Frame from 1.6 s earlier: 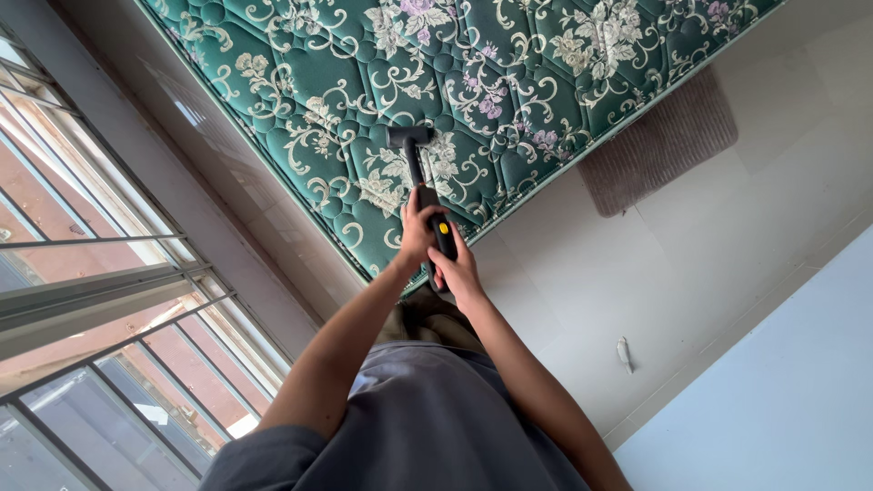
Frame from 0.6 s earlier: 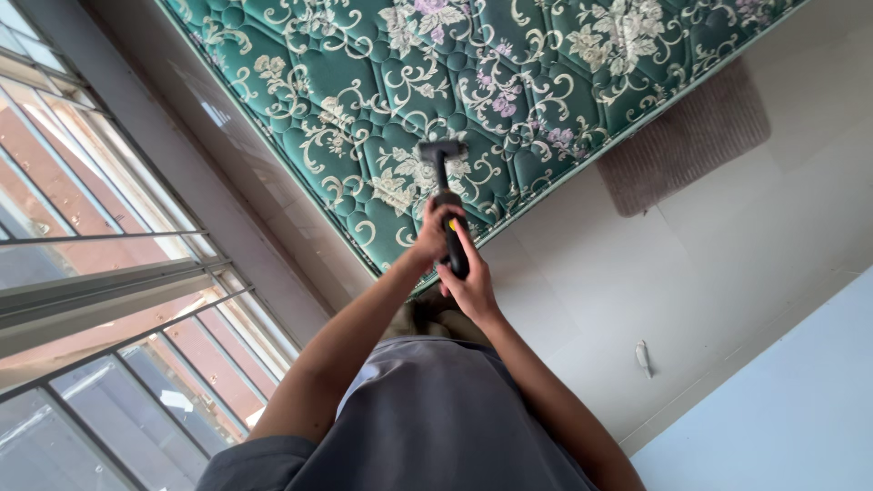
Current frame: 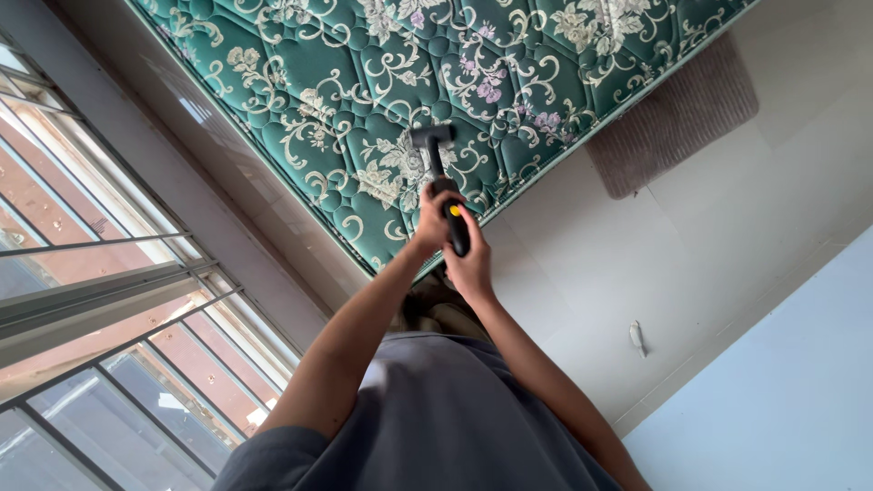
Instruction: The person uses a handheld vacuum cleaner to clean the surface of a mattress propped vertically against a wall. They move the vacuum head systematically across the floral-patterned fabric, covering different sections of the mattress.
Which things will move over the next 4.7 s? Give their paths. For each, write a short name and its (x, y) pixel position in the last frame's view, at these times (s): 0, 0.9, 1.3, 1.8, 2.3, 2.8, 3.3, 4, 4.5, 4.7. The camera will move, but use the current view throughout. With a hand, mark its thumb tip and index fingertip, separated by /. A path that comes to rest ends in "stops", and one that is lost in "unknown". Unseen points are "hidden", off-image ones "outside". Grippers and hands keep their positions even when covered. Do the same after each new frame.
black handheld vacuum cleaner: (446, 191) (468, 219) (473, 185) (475, 269) (490, 244) (495, 241) (500, 242) (489, 258) (515, 208) (519, 201)
left hand: (461, 213)/(461, 200) (480, 254)/(481, 232) (481, 214)/(484, 196) (483, 298)/(490, 280) (491, 273)/(501, 254) (493, 272)/(502, 253) (498, 276)/(509, 256) (483, 288)/(498, 269) (499, 242)/(516, 224) (505, 234)/(520, 219)
right hand: (447, 244)/(460, 207) (468, 281)/(484, 246) (472, 245)/(486, 208) (472, 328)/(494, 298) (482, 299)/(504, 270) (480, 301)/(507, 271) (486, 301)/(513, 270) (469, 319)/(501, 288) (490, 258)/(519, 231) (491, 251)/(523, 225)

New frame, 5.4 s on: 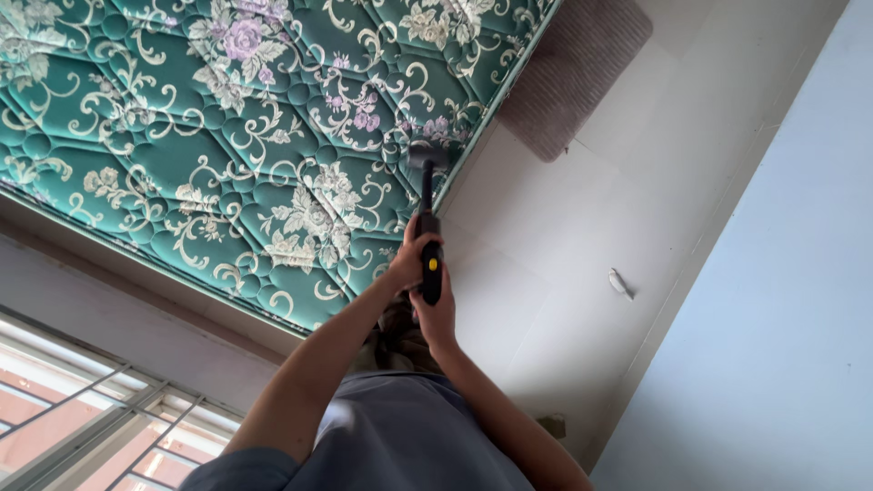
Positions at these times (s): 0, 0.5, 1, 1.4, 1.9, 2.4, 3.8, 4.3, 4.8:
black handheld vacuum cleaner: (430, 228) (434, 237) (436, 218) (426, 207) (415, 231) (398, 206) (360, 358) (365, 355) (300, 318)
left hand: (434, 265)/(442, 242) (439, 275)/(445, 252) (442, 252)/(450, 229) (432, 237)/(440, 216) (424, 262)/(430, 239) (412, 229)/(416, 211) (388, 359)/(387, 344) (394, 357)/(394, 341) (334, 326)/(332, 312)
right hand: (412, 294)/(438, 260) (420, 306)/(447, 271) (424, 280)/(446, 243) (411, 275)/(434, 233) (415, 300)/(427, 259) (399, 275)/(411, 230) (408, 410)/(384, 367) (417, 403)/(392, 359) (351, 365)/(327, 320)

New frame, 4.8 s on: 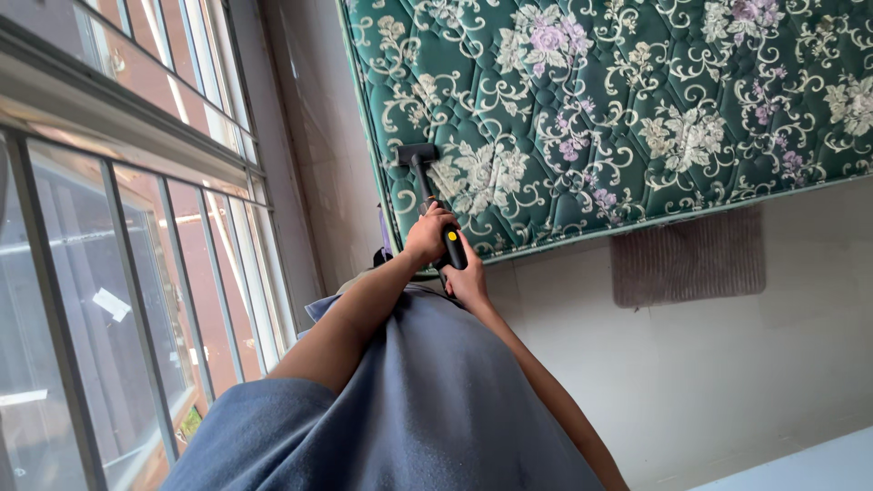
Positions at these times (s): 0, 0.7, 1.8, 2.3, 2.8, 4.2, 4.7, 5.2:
black handheld vacuum cleaner: (439, 210) (421, 170) (438, 255) (409, 188) (420, 202) (451, 210) (449, 183) (475, 247)
left hand: (446, 239)/(456, 229) (434, 201)/(440, 191) (448, 283)/(458, 269) (418, 222)/(430, 208) (431, 234)/(440, 222) (459, 244)/(471, 232) (458, 217)/(468, 207) (482, 282)/(493, 270)
right hand: (446, 270)/(457, 228) (426, 230)/(440, 189) (448, 317)/(456, 275) (415, 248)/(427, 209) (428, 263)/(438, 223) (457, 269)/(469, 232) (453, 242)/(465, 206) (480, 311)/(491, 273)

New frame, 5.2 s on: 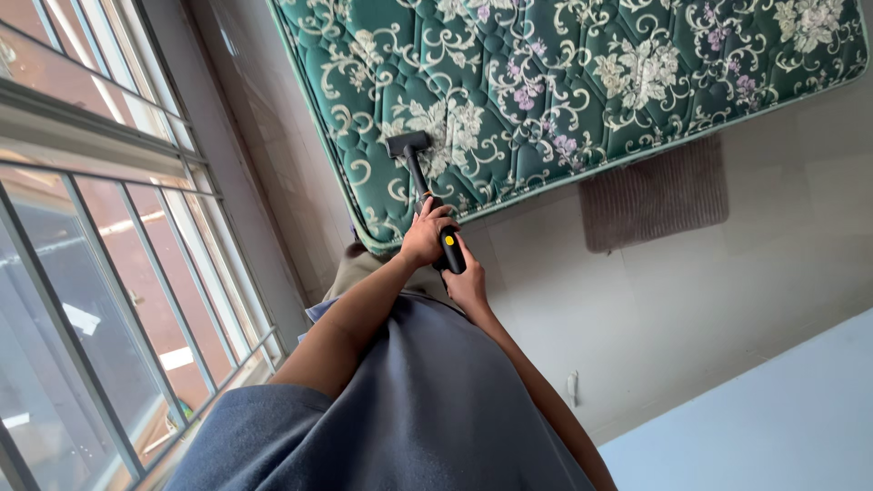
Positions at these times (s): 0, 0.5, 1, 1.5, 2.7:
black handheld vacuum cleaner: (435, 207) (452, 235) (446, 183) (439, 133) (499, 221)
left hand: (447, 242)/(458, 228) (463, 268)/(473, 256) (459, 219)/(468, 209) (452, 168)/(462, 155) (508, 242)/(516, 227)
right hand: (447, 272)/(454, 232) (463, 301)/(472, 260) (458, 244)/(468, 207) (448, 188)/(457, 150) (523, 275)/(524, 234)

